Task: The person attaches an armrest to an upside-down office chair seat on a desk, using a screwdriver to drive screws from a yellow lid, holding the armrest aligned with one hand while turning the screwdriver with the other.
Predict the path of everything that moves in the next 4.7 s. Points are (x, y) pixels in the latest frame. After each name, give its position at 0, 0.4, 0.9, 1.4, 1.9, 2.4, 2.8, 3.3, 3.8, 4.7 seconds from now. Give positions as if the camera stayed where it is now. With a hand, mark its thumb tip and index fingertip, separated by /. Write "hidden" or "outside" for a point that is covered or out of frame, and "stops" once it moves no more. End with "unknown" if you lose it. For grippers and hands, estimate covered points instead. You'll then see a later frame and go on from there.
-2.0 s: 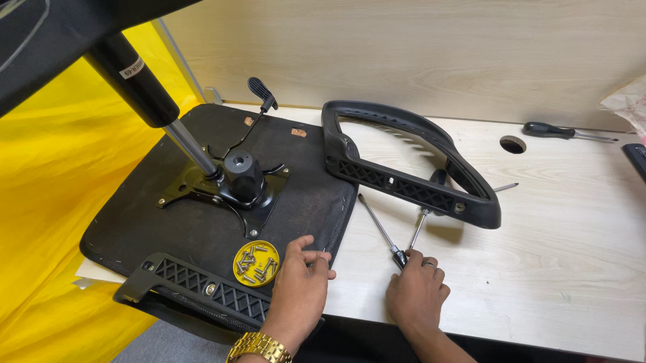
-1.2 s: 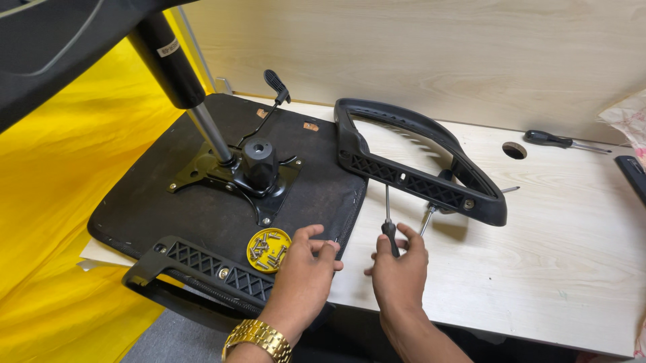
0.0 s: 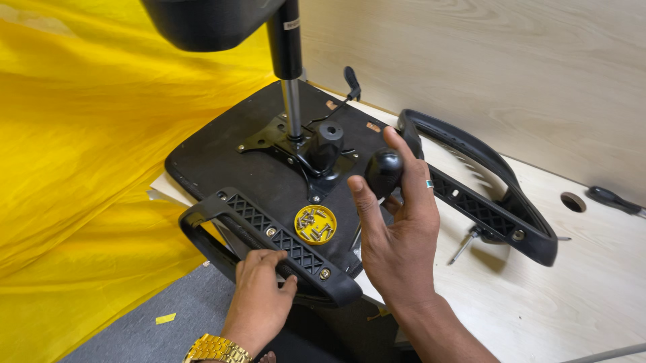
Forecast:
black-handled screwdriver: (378, 187) (357, 199) (347, 203) (349, 210) (363, 200) (350, 215) (352, 227) (344, 228) (331, 221) (305, 221)
left hand: (294, 281)/(282, 253) (310, 288)/(302, 252) (324, 278)/(322, 261) (332, 269)/(323, 264) (326, 266)/(318, 263) (326, 273)/(319, 270) (322, 269)/(317, 269) (325, 277)/(319, 272) (326, 274)/(322, 267) (318, 270)/(310, 268)
right hand: (350, 182)/(381, 131) (345, 185)/(372, 136) (334, 202)/(347, 141) (334, 216)/(338, 175) (336, 202)/(344, 166) (340, 205)/(337, 164) (346, 211)/(358, 173) (336, 204)/(355, 164) (316, 209)/(328, 166) (279, 226)/(289, 192)

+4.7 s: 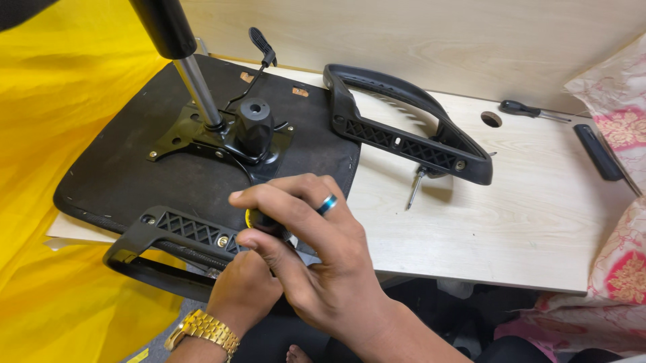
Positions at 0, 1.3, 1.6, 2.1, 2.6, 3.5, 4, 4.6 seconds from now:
black-handled screwdriver: (271, 228) (310, 219) (312, 209) (313, 199) (268, 224) (221, 258) (238, 265) (283, 241)
silver armrest screw: hidden (294, 268) (290, 267) (284, 265) (278, 264) hidden hidden (297, 275)
left hand: (290, 263)/(281, 264) (297, 273)/(287, 265) (294, 271)/(282, 264) (293, 274)/(279, 281) (283, 265)/(269, 264) (284, 272)/(277, 265) (287, 276)/(281, 266) (296, 282)/(288, 276)
right hand: (240, 242)/(242, 199) (295, 208)/(282, 174) (286, 225)/(284, 188) (294, 207)/(285, 184) (270, 206)/(252, 190) (200, 226)/(204, 206) (226, 235)/(238, 186) (282, 207)/(285, 160)

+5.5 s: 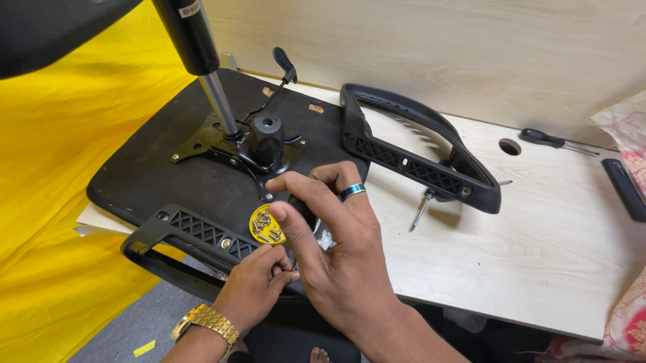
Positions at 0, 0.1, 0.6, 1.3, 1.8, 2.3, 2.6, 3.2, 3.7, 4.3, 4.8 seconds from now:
black-handled screwdriver: (301, 220) (300, 219) (310, 217) (283, 224) (287, 226) (286, 231) (285, 229) (288, 214) (285, 230) (294, 228) (284, 229)
right hand: (274, 205)/(273, 182) (279, 204)/(270, 179) (281, 208)/(277, 176) (268, 218)/(254, 170) (278, 203)/(267, 177) (279, 211)/(265, 185) (257, 228)/(257, 205) (268, 211)/(264, 179) (278, 223)/(266, 200) (281, 214)/(275, 194) (283, 214)/(268, 197)

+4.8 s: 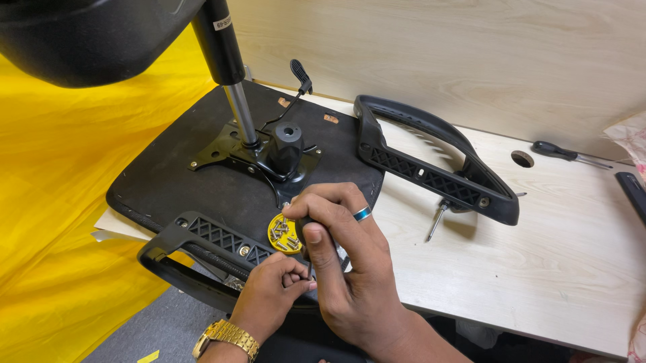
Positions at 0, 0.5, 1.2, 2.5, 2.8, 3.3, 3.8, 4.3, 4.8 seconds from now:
black-handled screwdriver: (306, 240) (309, 220) (301, 235) (313, 231) (305, 235) (310, 232) (292, 229) (312, 229) (308, 242)
right hand: (305, 224)/(291, 207) (294, 222)/(293, 188) (293, 220)/(285, 201) (287, 220)/(291, 212) (300, 203)/(290, 191) (310, 207)/(294, 191) (291, 216)/(275, 197) (288, 224)/(290, 204) (282, 239)/(285, 216)

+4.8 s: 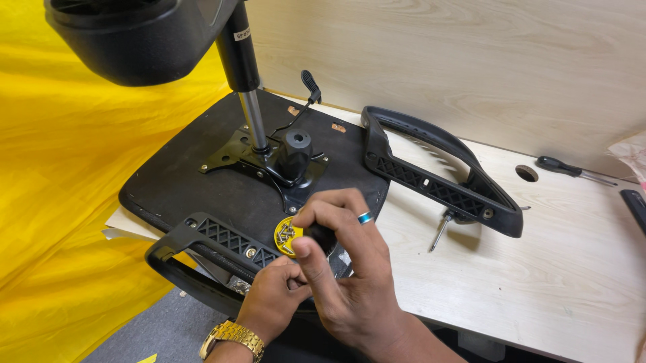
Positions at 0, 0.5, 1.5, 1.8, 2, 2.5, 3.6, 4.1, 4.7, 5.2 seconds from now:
black-handled screwdriver: (320, 241) (317, 241) (312, 239) (313, 233) (294, 234) (299, 236) (306, 230) (308, 234) (296, 227) (301, 228)
right hand: (296, 237)/(299, 215) (290, 241)/(293, 226) (307, 216)/(296, 205) (286, 233)/(287, 212) (286, 236)/(273, 217) (297, 218)/(283, 200) (289, 215)/(281, 209) (283, 229)/(287, 213) (285, 213)/(275, 209) (300, 206)/(283, 195)

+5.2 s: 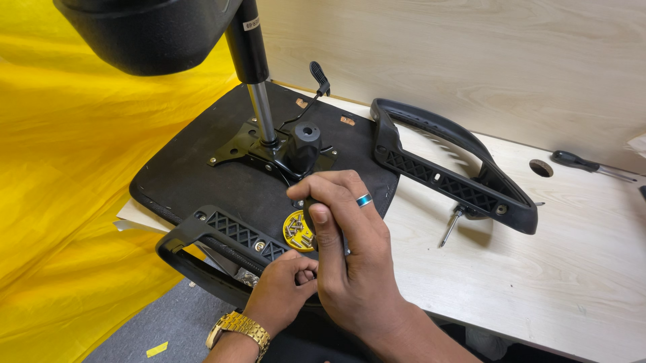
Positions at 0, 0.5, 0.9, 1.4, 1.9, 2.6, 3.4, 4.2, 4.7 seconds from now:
black-handled screwdriver: (312, 224) (327, 223) (323, 229) (314, 230) (315, 232) (325, 222) (315, 224) (324, 232) (304, 227)
right hand: (311, 202)/(294, 190) (312, 204)/(305, 186) (321, 199)/(309, 180) (290, 237)/(294, 209) (296, 229)/(291, 212) (308, 212)/(301, 197) (311, 204)/(296, 192) (328, 209)/(311, 194) (297, 219)/(282, 199)

